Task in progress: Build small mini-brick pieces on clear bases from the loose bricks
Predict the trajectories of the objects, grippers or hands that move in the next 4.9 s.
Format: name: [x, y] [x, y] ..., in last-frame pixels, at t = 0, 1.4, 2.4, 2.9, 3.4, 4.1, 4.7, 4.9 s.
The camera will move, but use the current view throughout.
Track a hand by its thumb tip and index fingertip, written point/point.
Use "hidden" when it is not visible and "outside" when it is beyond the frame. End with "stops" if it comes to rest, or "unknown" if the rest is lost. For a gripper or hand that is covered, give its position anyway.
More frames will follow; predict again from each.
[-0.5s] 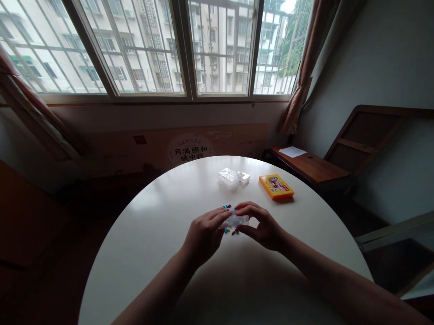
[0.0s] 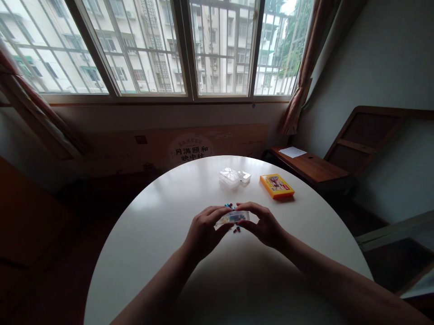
orange plastic case with yellow label: [277, 187] [277, 187] [279, 181] [251, 202] [243, 215] [239, 215] [231, 212] [231, 211]
small clear plastic box: [233, 218] [244, 169] stops
left hand: [231, 223]/[232, 210] [213, 206]/[211, 190] [218, 211]/[220, 197] [234, 226]/[234, 204] [235, 239]/[240, 217] [220, 207]/[219, 200] [209, 199]/[206, 192] [210, 204]/[205, 193]
right hand: [239, 225]/[236, 212] [248, 170]/[251, 167] [275, 192]/[278, 181] [267, 224]/[253, 208] [264, 241]/[249, 194] [260, 239]/[250, 189] [261, 244]/[243, 197] [261, 242]/[246, 192]

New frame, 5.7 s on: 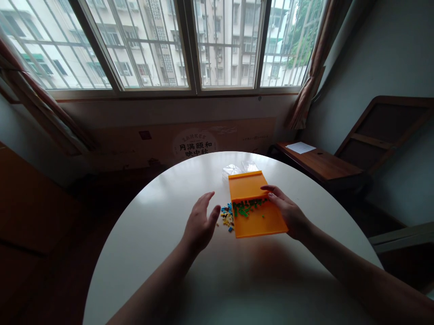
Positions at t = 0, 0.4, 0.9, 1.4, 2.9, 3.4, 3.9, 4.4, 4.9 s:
orange plastic case with yellow label: [256, 207] [274, 188] [266, 184] [248, 188] [301, 189] [295, 188] [298, 194] stops
pile of multicolored mini bricks: [227, 218] [227, 218] [227, 218] [227, 218] [227, 218] [227, 218] [227, 218] [227, 218] [237, 222]
bunch of green mini bricks: [248, 208] [267, 194] [256, 200] [246, 207] [245, 210] [245, 210] [245, 210] [245, 210] hidden
left hand: [220, 206]/[215, 193] [243, 240]/[228, 205] [244, 236]/[231, 205] [244, 236]/[232, 205] unknown
right hand: [269, 193]/[262, 188] [285, 184]/[281, 183] [277, 188]/[272, 187] [264, 202]/[257, 200] [308, 187]/[306, 181] [300, 179]/[300, 172] [299, 181]/[299, 179] [315, 194]/[303, 189] [252, 237]/[245, 203]

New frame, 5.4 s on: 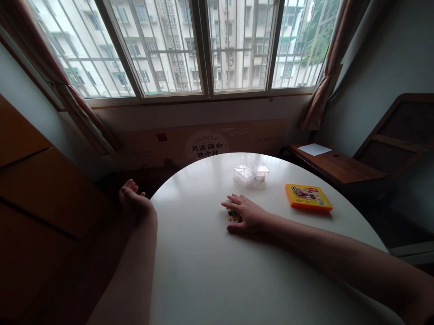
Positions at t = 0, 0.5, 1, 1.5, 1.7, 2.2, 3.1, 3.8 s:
small clear plastic box: [260, 170] [260, 170] [260, 170] [260, 170] [260, 170] [229, 173] [179, 179] [181, 177]
clear plastic box: [243, 173] [243, 173] [243, 173] [243, 173] [243, 173] [215, 176] [164, 182] [165, 181]
pile of multicolored mini bricks: [235, 214] [192, 216] [160, 217] [167, 210] stops
left hand: [123, 190]/[131, 181] [69, 196]/[88, 181] [75, 183]/[94, 170] [214, 182]/[212, 173] [248, 185]/[244, 168] [221, 186]/[217, 174] [163, 191]/[165, 181] [226, 213]/[228, 215]
right hand: [228, 232]/[222, 205] [182, 230]/[180, 208] [145, 224]/[154, 208] [256, 160]/[253, 155] [263, 166]/[265, 165] unknown

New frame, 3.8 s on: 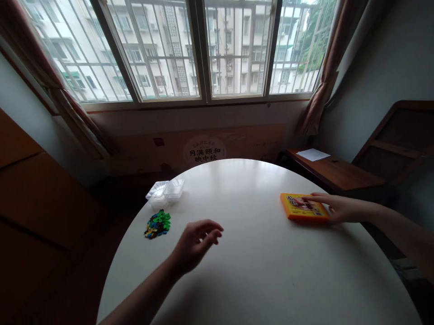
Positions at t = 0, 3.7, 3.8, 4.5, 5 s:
orange plastic case with yellow label: [305, 208] [188, 179] stops
left hand: [219, 231]/[223, 233] [125, 229]/[127, 240] [128, 232]/[132, 241] [128, 223]/[126, 241] [151, 212]/[149, 204]
right hand: [325, 221]/[305, 198] [321, 195]/[322, 200] [320, 194]/[321, 199] [313, 191]/[316, 197] [309, 193]/[311, 184]

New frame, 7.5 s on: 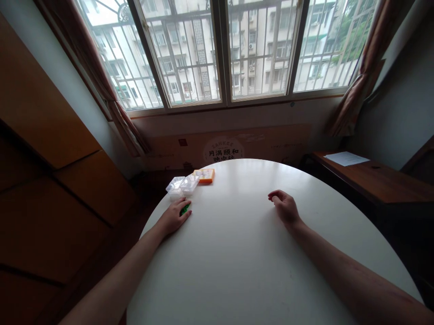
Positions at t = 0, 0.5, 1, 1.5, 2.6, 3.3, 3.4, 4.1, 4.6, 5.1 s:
pile of multicolored mini bricks: [182, 210] [206, 207] [230, 209] [234, 217] [234, 215] [241, 213] [243, 212] [249, 220] [255, 239] [266, 270]
left hand: [192, 211]/[191, 202] [212, 208]/[214, 207] [229, 211]/[237, 210] [226, 196]/[234, 195] [200, 200]/[208, 199] [242, 222]/[236, 200] [248, 221]/[243, 199] [254, 227]/[259, 217] [262, 251]/[268, 238] [277, 290]/[281, 270]
right hand: [273, 198]/[269, 197] [272, 198]/[267, 197] [254, 214]/[246, 203] [244, 219]/[241, 205] [231, 213]/[228, 214] [259, 193]/[254, 189] [262, 192]/[258, 189] [269, 192]/[266, 189] stops

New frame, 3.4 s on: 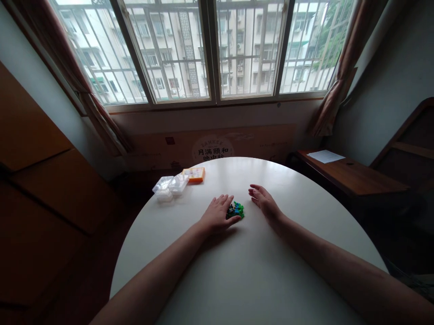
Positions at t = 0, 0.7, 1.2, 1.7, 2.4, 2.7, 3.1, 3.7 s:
pile of multicolored mini bricks: [235, 210] [241, 218] [247, 236] [259, 266] [270, 298] [260, 296] [260, 296] [255, 302]
left hand: [240, 219]/[234, 198] [246, 224]/[251, 214] [255, 247]/[260, 234] [270, 285]/[274, 265] outside/[288, 289] [229, 217]/[229, 203] [184, 188]/[176, 181] [185, 190]/[180, 183]
right hand: [253, 189]/[249, 186] [260, 189]/[257, 187] [261, 190]/[258, 187] [260, 191]/[258, 187] [262, 192]/[258, 187] [261, 193]/[259, 188] [261, 192]/[258, 190] outside/[231, 303]

